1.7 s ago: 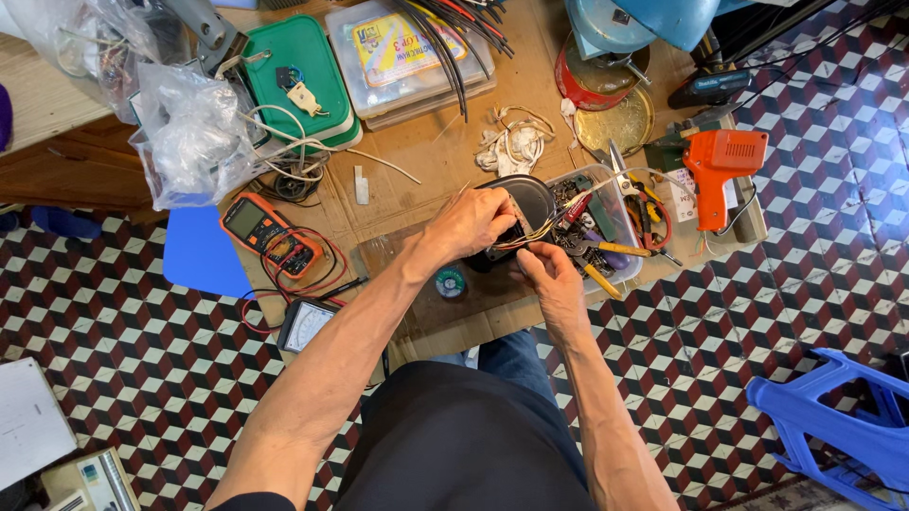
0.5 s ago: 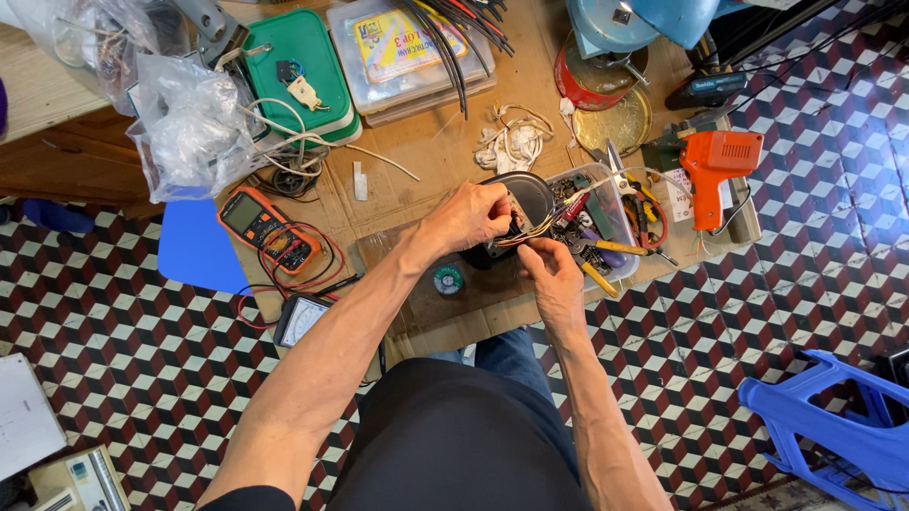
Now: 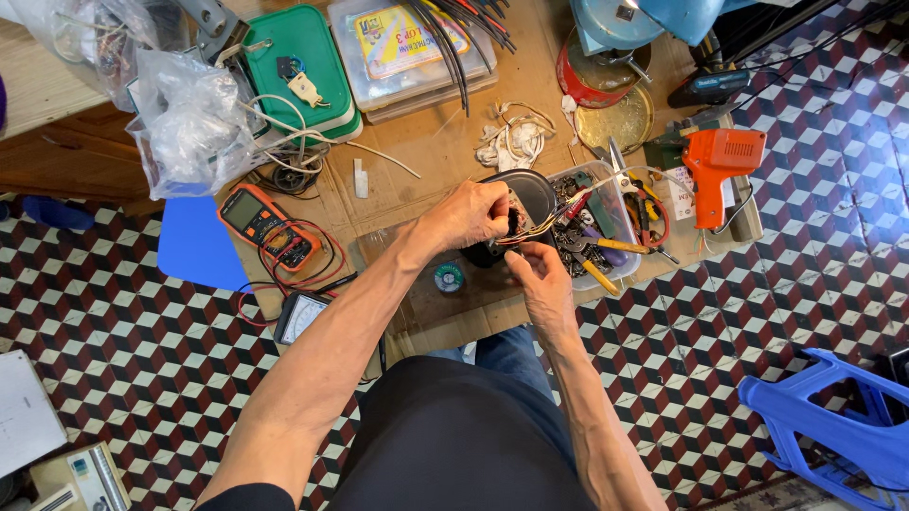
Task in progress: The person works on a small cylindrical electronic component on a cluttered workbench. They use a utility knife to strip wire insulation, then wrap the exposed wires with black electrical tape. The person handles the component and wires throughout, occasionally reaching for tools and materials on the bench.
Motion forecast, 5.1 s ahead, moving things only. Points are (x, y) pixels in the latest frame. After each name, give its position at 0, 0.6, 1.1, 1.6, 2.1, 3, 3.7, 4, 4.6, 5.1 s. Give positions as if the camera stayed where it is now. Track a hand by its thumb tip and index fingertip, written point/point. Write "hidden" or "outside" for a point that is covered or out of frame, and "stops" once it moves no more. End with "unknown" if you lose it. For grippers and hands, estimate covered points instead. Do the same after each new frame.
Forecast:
left hand: (500, 222)/(496, 216) (504, 216)/(500, 212) (500, 222)/(501, 214) (499, 225)/(497, 216) (501, 224)/(499, 217) (511, 255)/(507, 248) (515, 245)/(512, 236) stops
right hand: (511, 256)/(517, 246) (521, 256)/(528, 247) (511, 260)/(519, 249) (510, 261)/(516, 253) (512, 263)/(516, 255) (519, 264)/(517, 252) (522, 265)/(516, 263) (522, 266)/(514, 271) (527, 273)/(518, 278) (532, 269)/(527, 265)

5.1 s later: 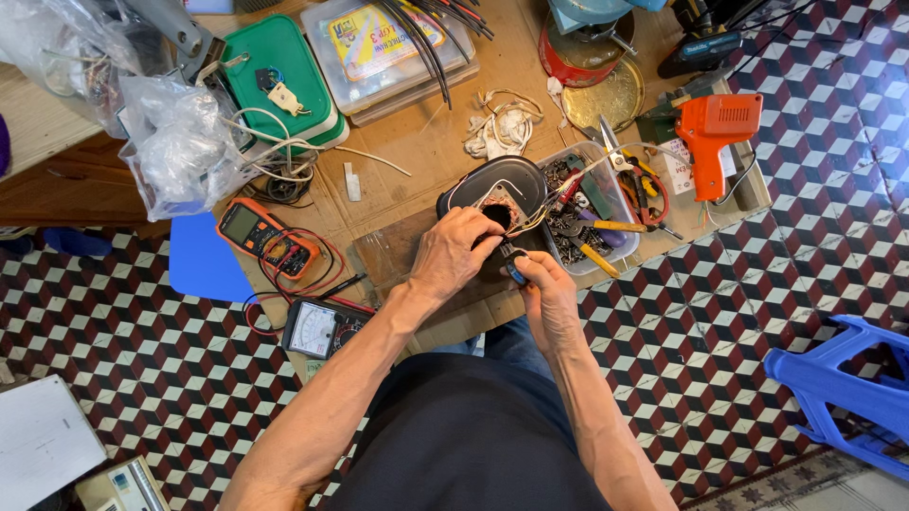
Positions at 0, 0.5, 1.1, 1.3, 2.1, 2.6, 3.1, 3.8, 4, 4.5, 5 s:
roll of black electrical tape: (516, 271) (515, 269) (510, 245) (509, 228) (505, 213) (506, 214) (511, 213) (506, 222) (500, 227) (508, 225) (518, 226)
left hand: (497, 240)/(496, 233) (495, 245)/(497, 235) (495, 245)/(495, 238) (492, 242)/(495, 235) (497, 240)/(493, 233) (497, 237)/(492, 233) (502, 243)/(497, 233) (512, 257)/(509, 246) (509, 259)/(504, 248) (503, 255)/(497, 245) (498, 258)/(493, 245)
right hand: (521, 262)/(517, 259) (521, 262)/(525, 253) (520, 229)/(518, 225) (532, 223)/(519, 220) (546, 213)/(540, 214) (544, 239)/(533, 236) (543, 245)/(527, 232) (541, 237)/(521, 195) (524, 228)/(494, 202) (516, 218)/(499, 182) (526, 224)/(524, 198)

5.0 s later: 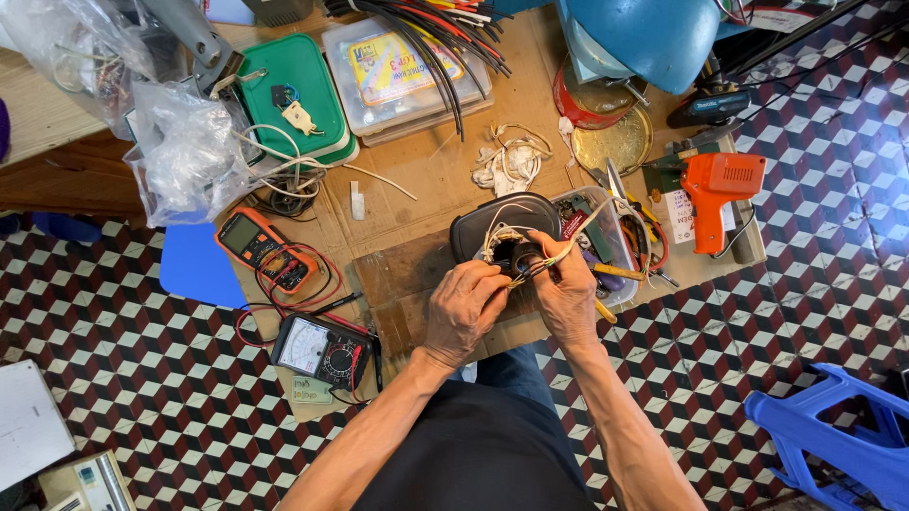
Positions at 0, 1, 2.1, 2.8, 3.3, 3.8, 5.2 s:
roll of black electrical tape: (527, 260) (535, 301) (528, 272) (527, 275) (526, 274) (525, 276) (520, 271)
small motor stator with lead wires: (504, 251) (524, 260) (507, 237) stops
left hand: (506, 291)/(502, 278) (535, 285)/(526, 281) (508, 269)/(511, 246) (513, 263)/(515, 251) (515, 261)/(519, 249) (523, 255)/(521, 246) (507, 268)/(516, 250)
right hand: (535, 259)/(535, 234) (532, 302)/(536, 276) (535, 269)/(530, 253) (538, 268)/(528, 257) (538, 268)/(526, 257) (535, 269)/(523, 257) (536, 270)/(515, 267)

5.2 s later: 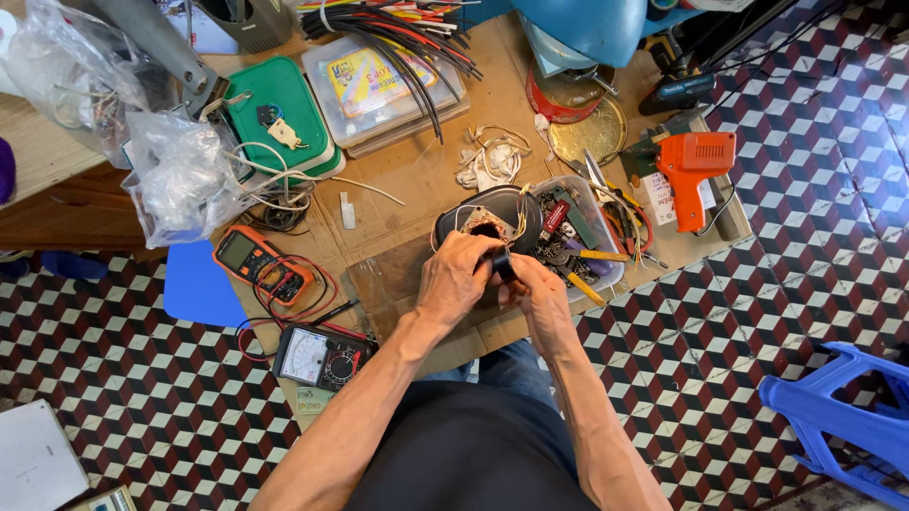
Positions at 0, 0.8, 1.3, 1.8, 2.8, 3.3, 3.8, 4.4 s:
roll of black electrical tape: (503, 265) (493, 259) (492, 248) (492, 258) (494, 249) (503, 242) (503, 230) (511, 225)
small motor stator with lead wires: (484, 233) (480, 244) (488, 248) (491, 254) (485, 248) (485, 248) (489, 250) (493, 245)
left hand: (490, 263)/(497, 244) (506, 278)/(495, 237) (507, 262)/(475, 233) (515, 271)/(481, 257) (504, 275)/(491, 271) (500, 271)/(491, 266) (504, 271)/(494, 265) (526, 248)/(518, 245)
right hand: (518, 263)/(499, 262) (521, 244)/(517, 237) (528, 263)/(528, 254) (558, 260)/(545, 256) (504, 241)/(481, 233) (506, 231)/(497, 220) (508, 219)/(500, 208) (516, 218)/(504, 200)

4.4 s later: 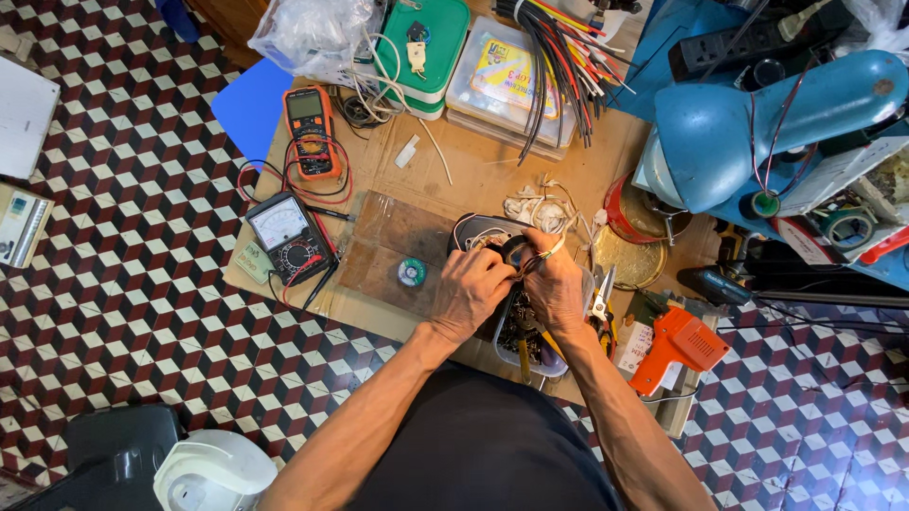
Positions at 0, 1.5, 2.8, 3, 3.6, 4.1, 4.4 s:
roll of black electrical tape: (517, 254) (505, 291) (506, 262) (505, 258) (507, 267) (515, 268) (526, 281)
left hand: (511, 280)/(508, 272) (514, 264)/(516, 246) (506, 277)/(503, 240) (506, 274)/(501, 246) (491, 291)/(502, 238) (498, 292)/(500, 242) (499, 287)/(503, 263)
right hand: (526, 253)/(528, 231) (512, 293)/(502, 279) (530, 285)/(523, 280) (530, 286)/(520, 281) (525, 270)/(514, 243) (525, 262)/(525, 243) (533, 281)/(528, 271)

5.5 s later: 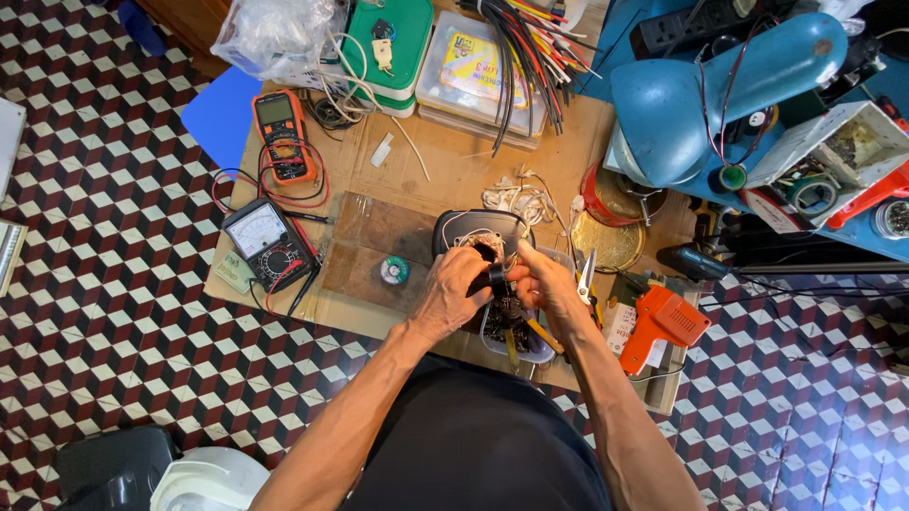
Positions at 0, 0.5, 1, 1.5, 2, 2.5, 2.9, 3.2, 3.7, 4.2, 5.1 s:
roll of black electrical tape: (496, 280) (493, 259) (500, 254) (514, 266) (512, 290) (498, 262) (506, 260) (508, 264) (524, 281) (507, 287) hidden
left hand: (495, 291)/(488, 268) (492, 281)/(499, 235) (490, 276)/(493, 234) (494, 275)/(489, 247) (495, 275)/(493, 269) (502, 288)/(484, 275) (500, 280)/(494, 244) (497, 280)/(494, 239) (494, 286)/(490, 269) (492, 279)/(496, 268) (491, 286)/(490, 274)
right hand: (524, 251)/(509, 265) (522, 274)/(514, 272) (514, 288)/(509, 259) (508, 279)/(526, 251) (522, 270)/(525, 271) (545, 273)/(532, 263) (533, 276)/(528, 257) (511, 286)/(520, 255) (503, 288)/(514, 283) (500, 294)/(508, 299) (505, 257)/(540, 236)

